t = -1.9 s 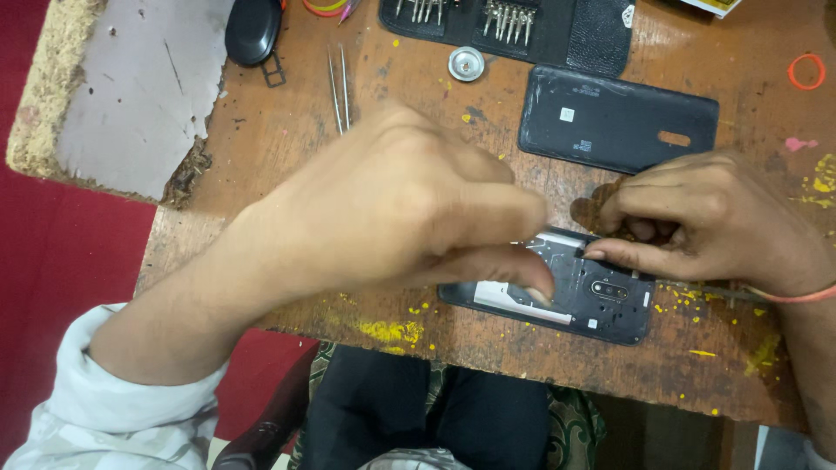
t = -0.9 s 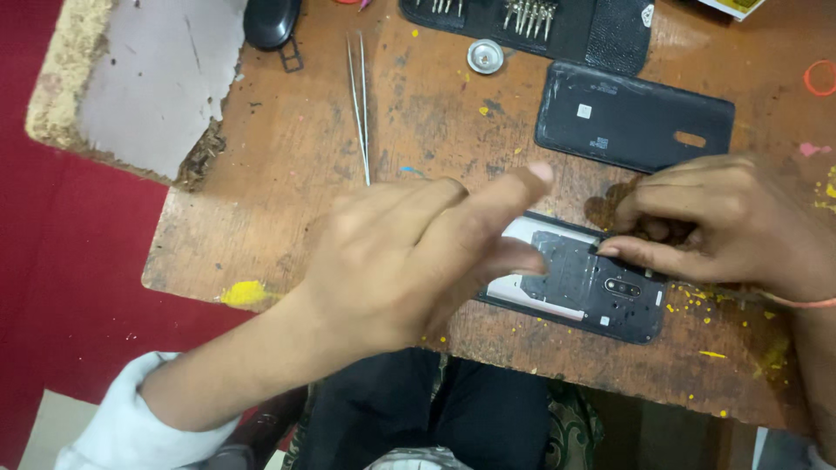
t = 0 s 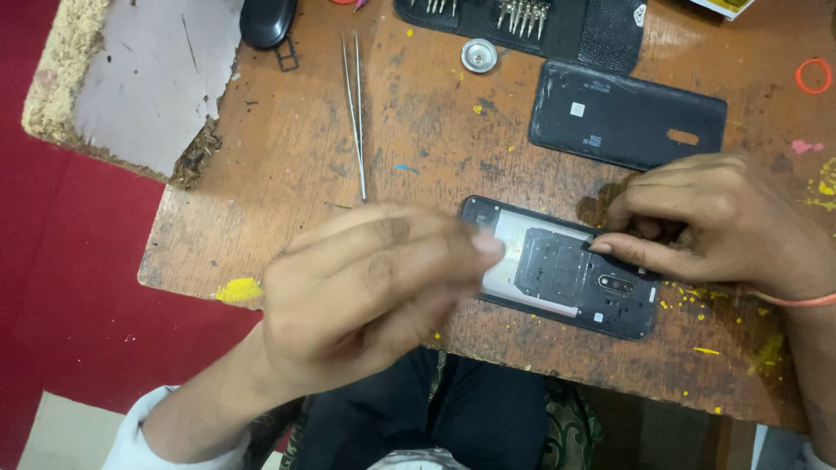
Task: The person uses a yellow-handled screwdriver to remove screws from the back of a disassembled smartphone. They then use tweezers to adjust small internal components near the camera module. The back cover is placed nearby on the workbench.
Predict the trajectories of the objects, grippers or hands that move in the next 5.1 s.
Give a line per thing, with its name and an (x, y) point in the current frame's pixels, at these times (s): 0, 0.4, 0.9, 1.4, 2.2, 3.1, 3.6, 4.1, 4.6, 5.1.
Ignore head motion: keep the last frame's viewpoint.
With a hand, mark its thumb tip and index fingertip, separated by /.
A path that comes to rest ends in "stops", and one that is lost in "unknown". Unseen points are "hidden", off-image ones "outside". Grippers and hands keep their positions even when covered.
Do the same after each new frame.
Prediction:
yellow-handled screwdriver: (518, 260) (531, 230) (546, 192) (657, 256) hidden hidden hidden hidden hidden hidden
left hand: (482, 304)/(473, 240) (467, 318)/(478, 261) (547, 266)/(565, 152) (645, 272)/(718, 201) (649, 309)/(714, 267) (657, 323)/(717, 300) (665, 344)/(726, 324) (677, 369)/(718, 331) (649, 367)/(683, 308) (659, 343)/(714, 288)
right hand: (603, 255)/(627, 232) (603, 254)/(625, 231) (605, 256)/(629, 230) (643, 249)/(624, 214) (608, 251)/(626, 229) (606, 254)/(628, 237) (607, 247)/(633, 231) (605, 250)/(626, 232) (604, 251)/(627, 231) (619, 244)/(622, 221)

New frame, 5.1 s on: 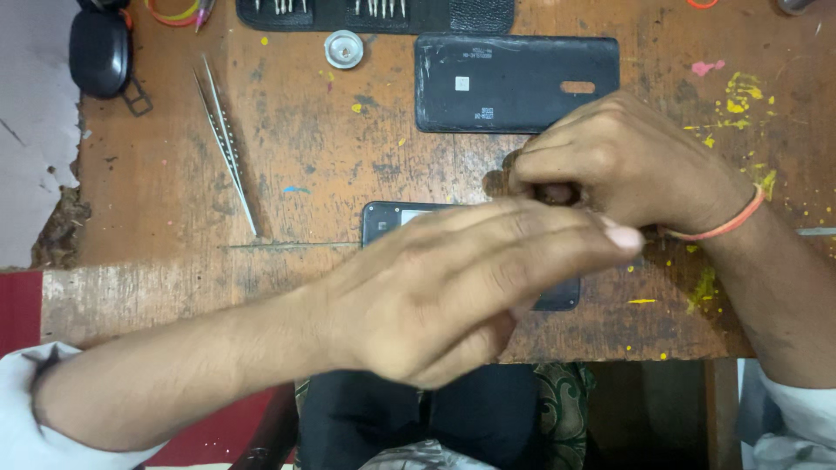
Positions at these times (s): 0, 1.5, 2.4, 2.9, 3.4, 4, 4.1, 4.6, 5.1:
yellow-handled screwdriver: hidden hidden hidden hidden (543, 262) (642, 263) (644, 265) (630, 238) (613, 207)
left hand: (548, 327)/(585, 258) (528, 320)/(595, 264) (535, 300)/(596, 258) (522, 308)/(577, 259) (563, 305)/(600, 217) (607, 289)/(670, 233) (606, 283)/(676, 230) (641, 327)/(691, 274) (610, 316)/(689, 271)
right hand: (528, 209)/(526, 184) (516, 224)/(539, 197) (512, 224)/(537, 199) (508, 225)/(528, 198) (520, 220)/(517, 186) (518, 213)/(529, 181) (514, 217)/(529, 183) (510, 220)/(522, 187) (532, 213)/(530, 187)

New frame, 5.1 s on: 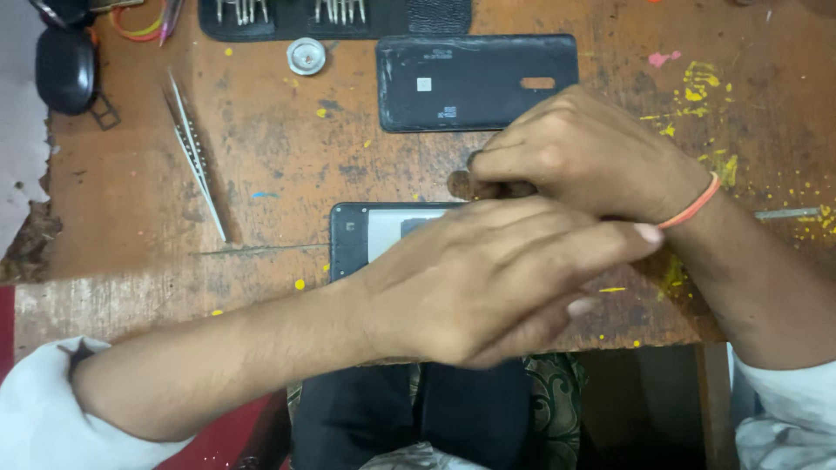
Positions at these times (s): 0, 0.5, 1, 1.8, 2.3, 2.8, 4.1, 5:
yellow-handled screwdriver: (547, 198) (517, 160) (157, 318) hidden hidden (254, 302) (261, 256) (284, 234)
left hand: (567, 307)/(635, 258) (499, 243)/(516, 145) (182, 330)/(87, 295) (310, 320)/(258, 258) (313, 285)/(230, 236) (311, 302)/(234, 261) (284, 274)/(231, 208) (325, 228)/(286, 95)
right hand: (502, 208)/(498, 183) (499, 220)/(502, 185) (493, 280)/(486, 188) (496, 275)/(486, 192) (492, 263)/(487, 188) (480, 211)/(489, 178) (516, 77)/(520, 49) (491, 106)/(505, 81)

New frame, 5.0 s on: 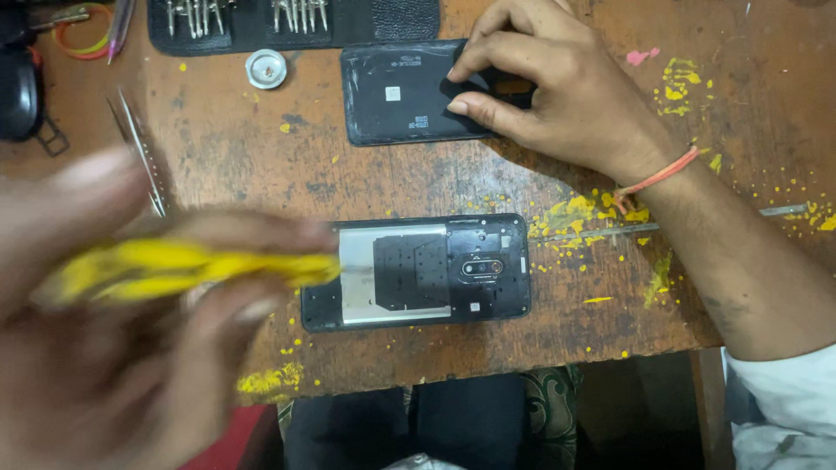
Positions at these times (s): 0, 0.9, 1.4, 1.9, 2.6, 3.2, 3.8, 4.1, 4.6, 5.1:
yellow-handled screwdriver: (216, 268) (499, 212) (642, 184) (594, 160) (596, 175) (597, 190) (612, 172) (604, 196) (545, 142) (576, 159)
left hand: (267, 256)/(205, 122) (559, 222)/(605, 143) (616, 213)/(634, 137) (609, 216)/(611, 130) (604, 211)/(616, 128) (602, 233)/(618, 155) (616, 221)/(642, 112) (605, 246)/(631, 146) (555, 182)/(579, 92) (576, 214)/(595, 87)
right hand: (457, 113)/(469, 88) (462, 117)/(471, 88) (461, 117)/(471, 87) (457, 117)/(470, 90) (478, 120)/(474, 88) (463, 118)/(474, 91) (459, 117)/(474, 89) (466, 120)/(476, 90) (459, 117)/(474, 93) (458, 121)/(475, 94)

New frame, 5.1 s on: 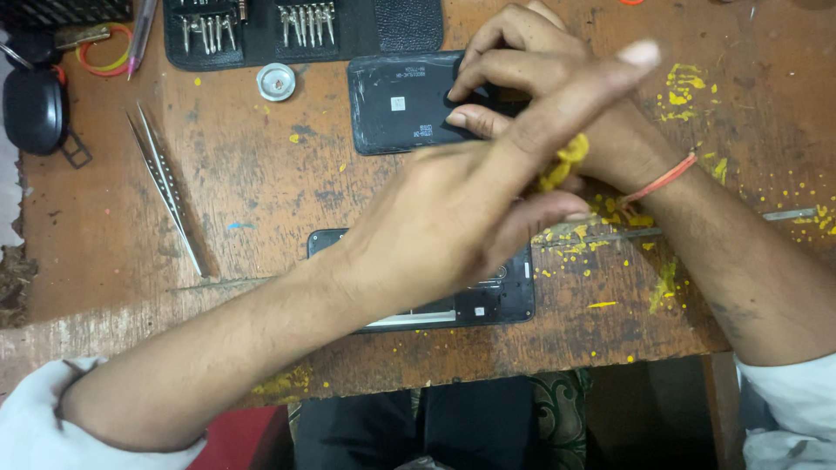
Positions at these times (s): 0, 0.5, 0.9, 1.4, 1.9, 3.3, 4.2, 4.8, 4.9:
yellow-handled screwdriver: (562, 164) (542, 165) (446, 166) (456, 178) hidden hidden hidden (539, 250) (535, 249)
left hand: (565, 217)/(575, 97) (575, 212)/(581, 102) (467, 205)/(457, 99) (474, 225)/(470, 132) (480, 243)/(495, 170) (475, 241)/(514, 175) (465, 234)/(507, 175) (520, 279)/(540, 209) (519, 267)/(538, 190)
right hand: (455, 130)/(471, 104) (457, 129)/(470, 105) (480, 123)/(471, 89) (472, 124)/(471, 103) (460, 124)/(467, 102) stops

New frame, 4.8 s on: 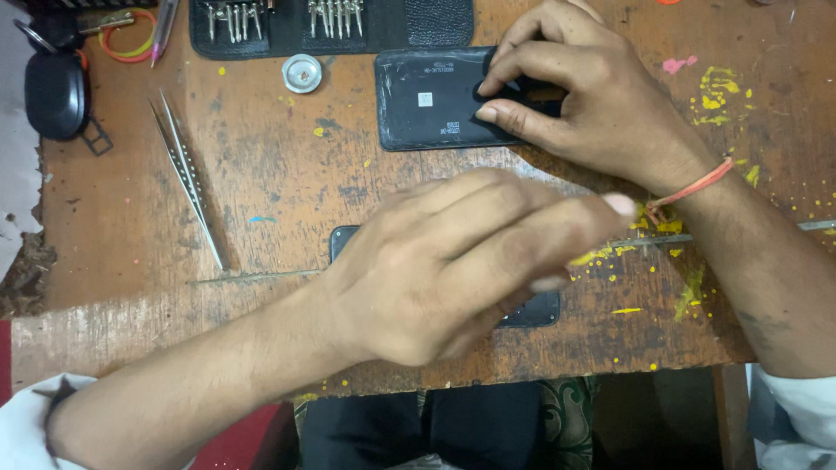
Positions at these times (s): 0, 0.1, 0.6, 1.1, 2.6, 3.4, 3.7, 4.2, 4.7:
yellow-handled screwdriver: (583, 257) (579, 256) (560, 250) (540, 244) hidden (532, 244) (545, 256) (546, 253) (595, 314)
left hand: (558, 286)/(590, 214) (560, 275)/(596, 195) (563, 285)/(590, 224) (550, 282)/(546, 202) (583, 329)/(624, 293) (518, 259)/(558, 204) (523, 270)/(561, 223) (521, 268)/(561, 225) (583, 336)/(649, 329)

